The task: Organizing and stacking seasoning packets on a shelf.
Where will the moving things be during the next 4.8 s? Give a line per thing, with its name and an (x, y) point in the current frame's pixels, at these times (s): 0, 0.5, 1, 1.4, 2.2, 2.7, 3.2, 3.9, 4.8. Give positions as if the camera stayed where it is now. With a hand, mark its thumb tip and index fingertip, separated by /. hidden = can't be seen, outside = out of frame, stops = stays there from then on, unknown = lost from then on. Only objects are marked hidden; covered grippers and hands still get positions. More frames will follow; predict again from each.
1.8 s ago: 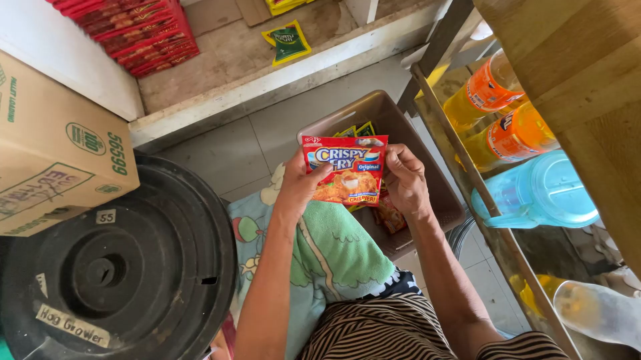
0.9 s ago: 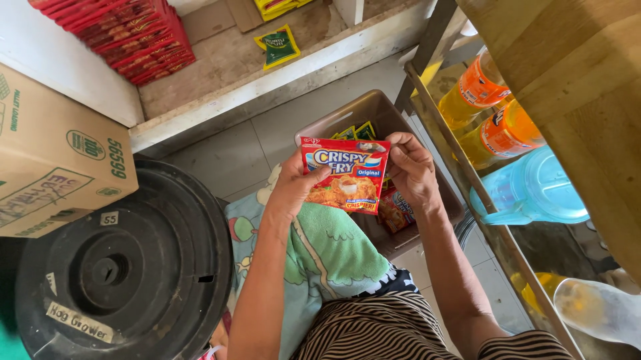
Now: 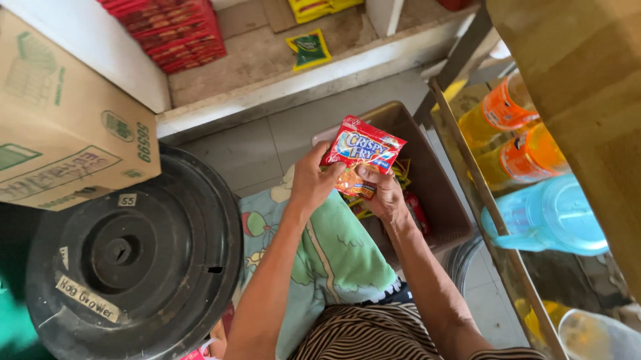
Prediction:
red Crispy Fry packet: (362, 155) (320, 143) (243, 103) (170, 17) outside outside outside outside outside
left hand: (342, 165)/(336, 150) (305, 144)/(303, 140) (240, 130)/(225, 103) (160, 61)/(157, 54) (113, 13)/(105, 4) (103, 11)/(107, 2) (93, 16)/(105, 4) (93, 27)/(115, 13) (289, 138)/(303, 132)
right hand: (361, 166)/(356, 152) (341, 144)/(331, 136) (295, 121)/(286, 92) (239, 48)/(231, 15) outside outside outside outside (284, 100)/(283, 78)

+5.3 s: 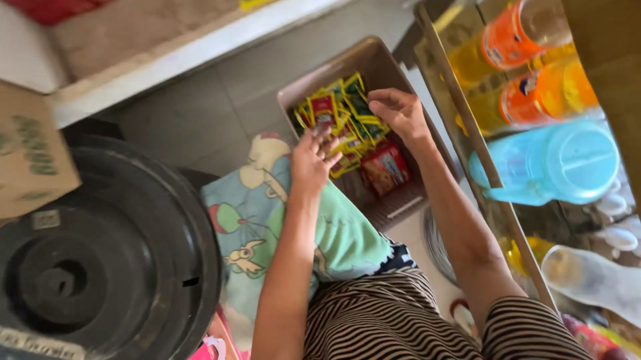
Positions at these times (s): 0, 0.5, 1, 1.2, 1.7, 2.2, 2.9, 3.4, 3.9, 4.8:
red Crispy Fry packet: (386, 168) (386, 168) (402, 162) (402, 158) (396, 162) (394, 170) (393, 131) (403, 132) (402, 135) (398, 139)
left hand: (307, 132)/(319, 129) (327, 135)/(333, 133) (341, 125)/(348, 123) (342, 125)/(351, 123) (345, 125)/(352, 122) (389, 147)/(376, 126) (381, 144)/(382, 134) (382, 140)/(384, 133) (388, 148)/(385, 136) (383, 150)/(379, 137)
right hand: (371, 106)/(370, 96) (406, 175)/(399, 170) (384, 177)/(394, 155) (379, 166)/(393, 153) (389, 180)/(401, 160) (408, 168)/(404, 162) (421, 136)/(425, 125) (423, 142)/(421, 140) (428, 133)/(425, 138) (427, 113)/(421, 105)

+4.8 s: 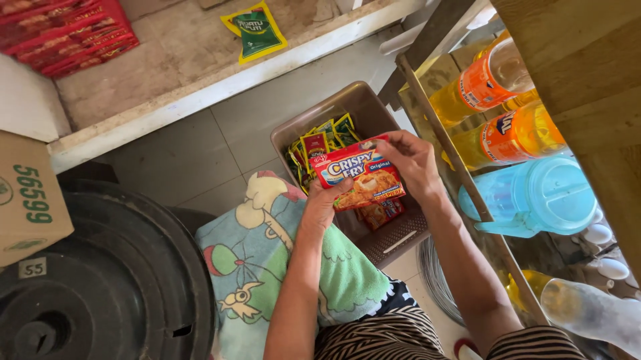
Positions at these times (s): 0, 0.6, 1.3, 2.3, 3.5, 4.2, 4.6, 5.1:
red Crispy Fry packet: (358, 175) (361, 180) (360, 175) (333, 184) (345, 195) (349, 175) (333, 174) (300, 154)
left hand: (350, 181)/(346, 168) (330, 163)/(345, 162) (349, 182)/(348, 170) (326, 201)/(323, 184) (334, 208)/(331, 190) (316, 201)/(309, 178) (304, 193)/(296, 169) (272, 185)/(254, 146)
right hand: (381, 146)/(377, 138) (386, 138)/(393, 154) (377, 163)/(371, 164) (373, 191)/(371, 155) (409, 148)/(405, 147) (387, 178)/(387, 166) (374, 185)/(379, 153) (341, 165)/(341, 131)

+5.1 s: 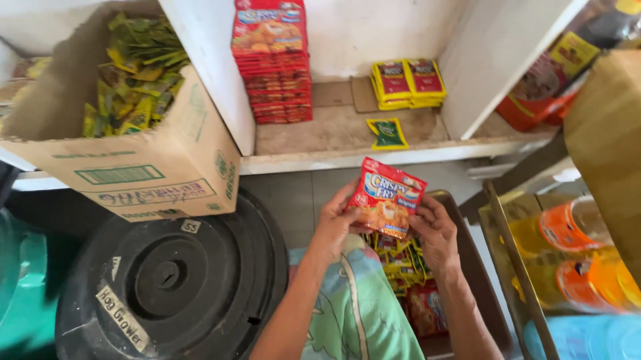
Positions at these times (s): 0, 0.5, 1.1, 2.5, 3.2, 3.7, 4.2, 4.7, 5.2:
red Crispy Fry packet: (388, 198) (324, 126) (300, 68) (268, 24) stops
left hand: (361, 211)/(358, 181) (295, 151)/(288, 126) (272, 98)/(259, 82) (245, 52)/(244, 46) (251, 56)/(242, 51) (245, 57)/(246, 50) (242, 56)/(252, 52) (243, 59)/(253, 55) (262, 102)/(275, 96)
right hand: (415, 216)/(421, 194) (354, 153)/(364, 117) (331, 91)/(338, 63) (299, 33)/(305, 10) (303, 8)/(306, 11) (304, 3)/(287, 9) (307, 11)/(303, 14) (314, 20)/(312, 23) (371, 78)/(358, 69)

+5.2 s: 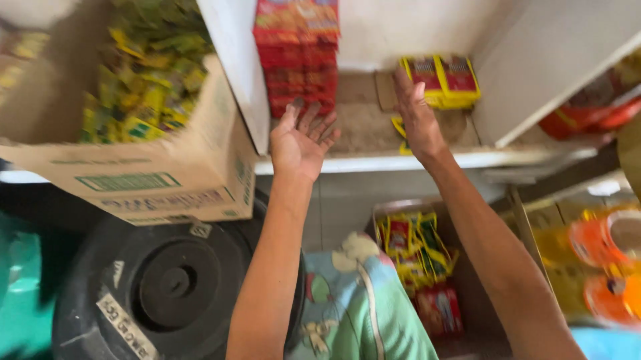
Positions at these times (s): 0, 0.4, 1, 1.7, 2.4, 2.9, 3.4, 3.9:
red Crispy Fry packet: (439, 310) (439, 310) (439, 310) (445, 289) (444, 281) (444, 283) (488, 268) (485, 271)
left hand: (290, 106)/(303, 97) (344, 190)/(359, 182) (404, 235)/(419, 235) (414, 240)/(423, 242) (426, 236)/(434, 240) (433, 237)/(435, 239) (454, 299)/(454, 262) (457, 272)/(456, 257)
right hand: (423, 84)/(401, 70) (459, 204)/(434, 179) (427, 319)/(423, 318) (415, 302)/(433, 286) (423, 290)/(432, 276) (439, 297)/(435, 284) (456, 293)/(456, 281) (495, 280)/(488, 274)

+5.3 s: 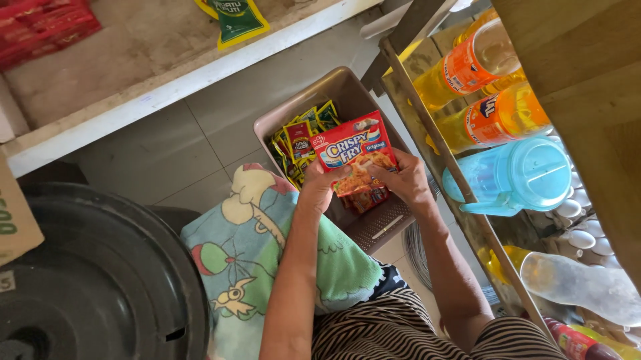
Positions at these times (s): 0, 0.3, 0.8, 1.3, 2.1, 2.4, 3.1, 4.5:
red Crispy Fry packet: (355, 154) (354, 158) (364, 169) (366, 173) (359, 166) (357, 167) (354, 161) (356, 168)
left hand: (349, 170)/(341, 149) (347, 172)/(341, 154) (355, 179)/(350, 157) (356, 182)/(354, 161) (356, 179)/(349, 159) (354, 178)/(346, 159) (349, 173)/(340, 153) (319, 171)/(321, 170)
right hand: (370, 169)/(371, 155) (368, 174)/(369, 158) (395, 140)/(395, 134) (407, 136)/(405, 142) (371, 179)/(369, 161) (368, 179)/(365, 165) (366, 168)/(364, 158) (409, 155)/(394, 156)

